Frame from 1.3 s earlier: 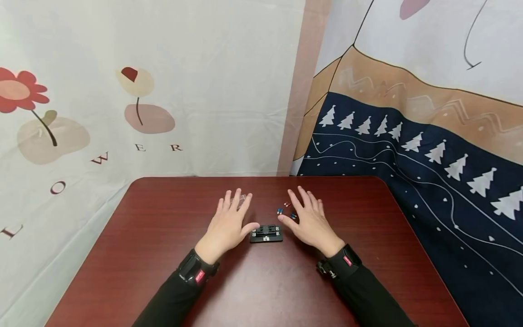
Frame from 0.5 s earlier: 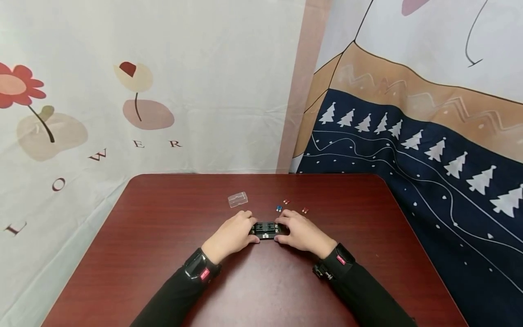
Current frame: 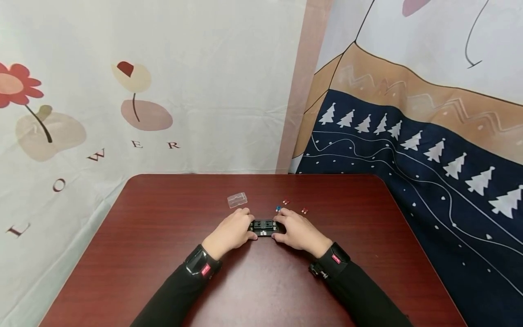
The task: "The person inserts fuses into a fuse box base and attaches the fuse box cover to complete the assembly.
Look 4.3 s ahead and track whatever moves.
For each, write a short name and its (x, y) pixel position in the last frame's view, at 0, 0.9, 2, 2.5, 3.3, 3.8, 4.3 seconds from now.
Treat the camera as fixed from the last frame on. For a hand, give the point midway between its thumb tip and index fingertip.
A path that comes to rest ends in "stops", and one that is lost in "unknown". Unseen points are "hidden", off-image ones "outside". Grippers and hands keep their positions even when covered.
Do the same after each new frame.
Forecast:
red blade fuse: (304, 211) (304, 211) (304, 211) (304, 210) (304, 209) (297, 203) (283, 204)
right hand: (274, 231) (273, 230) (307, 208) (307, 210) (306, 207) (299, 202) (285, 206)

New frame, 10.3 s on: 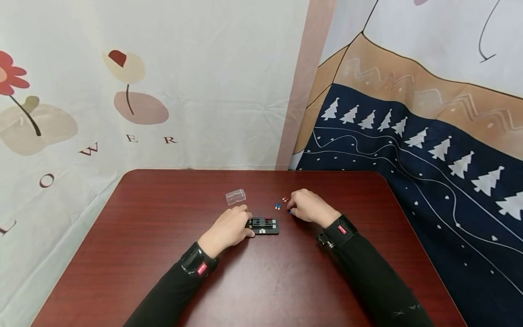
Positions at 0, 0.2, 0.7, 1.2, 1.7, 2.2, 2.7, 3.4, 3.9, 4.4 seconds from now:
blue blade fuse: (290, 211) (290, 211) (290, 211) (291, 210) (289, 207) (282, 206) (274, 212) (268, 220) stops
right hand: (291, 211) (290, 211) (291, 210) (292, 209) (291, 207) (283, 208) (276, 214) (270, 222) stops

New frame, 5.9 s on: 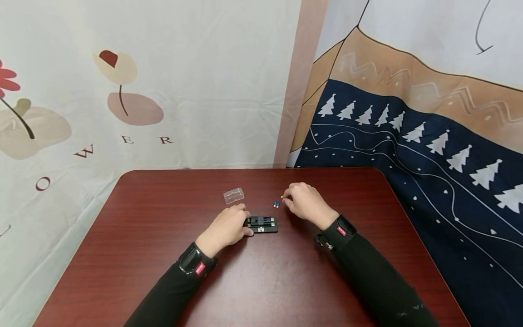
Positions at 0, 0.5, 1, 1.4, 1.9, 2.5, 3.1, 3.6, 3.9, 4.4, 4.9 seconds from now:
blue blade fuse: (276, 204) (276, 204) (276, 204) (276, 205) (276, 205) (277, 202) (271, 201) (265, 205) (260, 206) (255, 211) (253, 214)
right hand: (285, 201) (284, 196) (278, 201) (277, 204) (278, 204) (278, 204) (273, 203) (266, 206) (262, 207) (257, 212) (254, 214)

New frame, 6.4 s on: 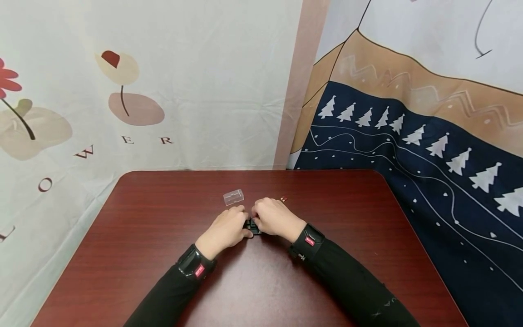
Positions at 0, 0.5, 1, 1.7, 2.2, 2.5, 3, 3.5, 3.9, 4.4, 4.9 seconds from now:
right hand: (256, 222) (255, 220) (268, 209) (286, 196) (287, 196) (287, 198) (286, 198) (286, 199) (286, 199) (286, 198) (281, 197)

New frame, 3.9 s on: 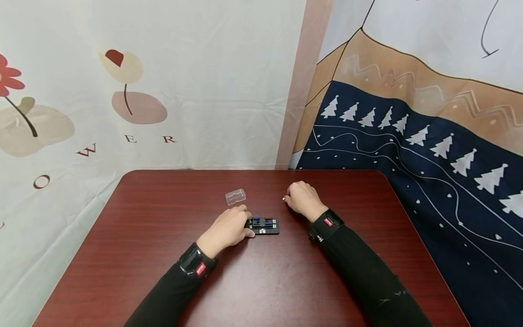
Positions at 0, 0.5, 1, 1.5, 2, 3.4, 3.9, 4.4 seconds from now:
red blade fuse: (285, 198) (286, 196) (282, 196) (271, 201) (260, 212) (255, 223) stops
right hand: (288, 199) (287, 198) (283, 196) (273, 203) (263, 214) (257, 225) stops

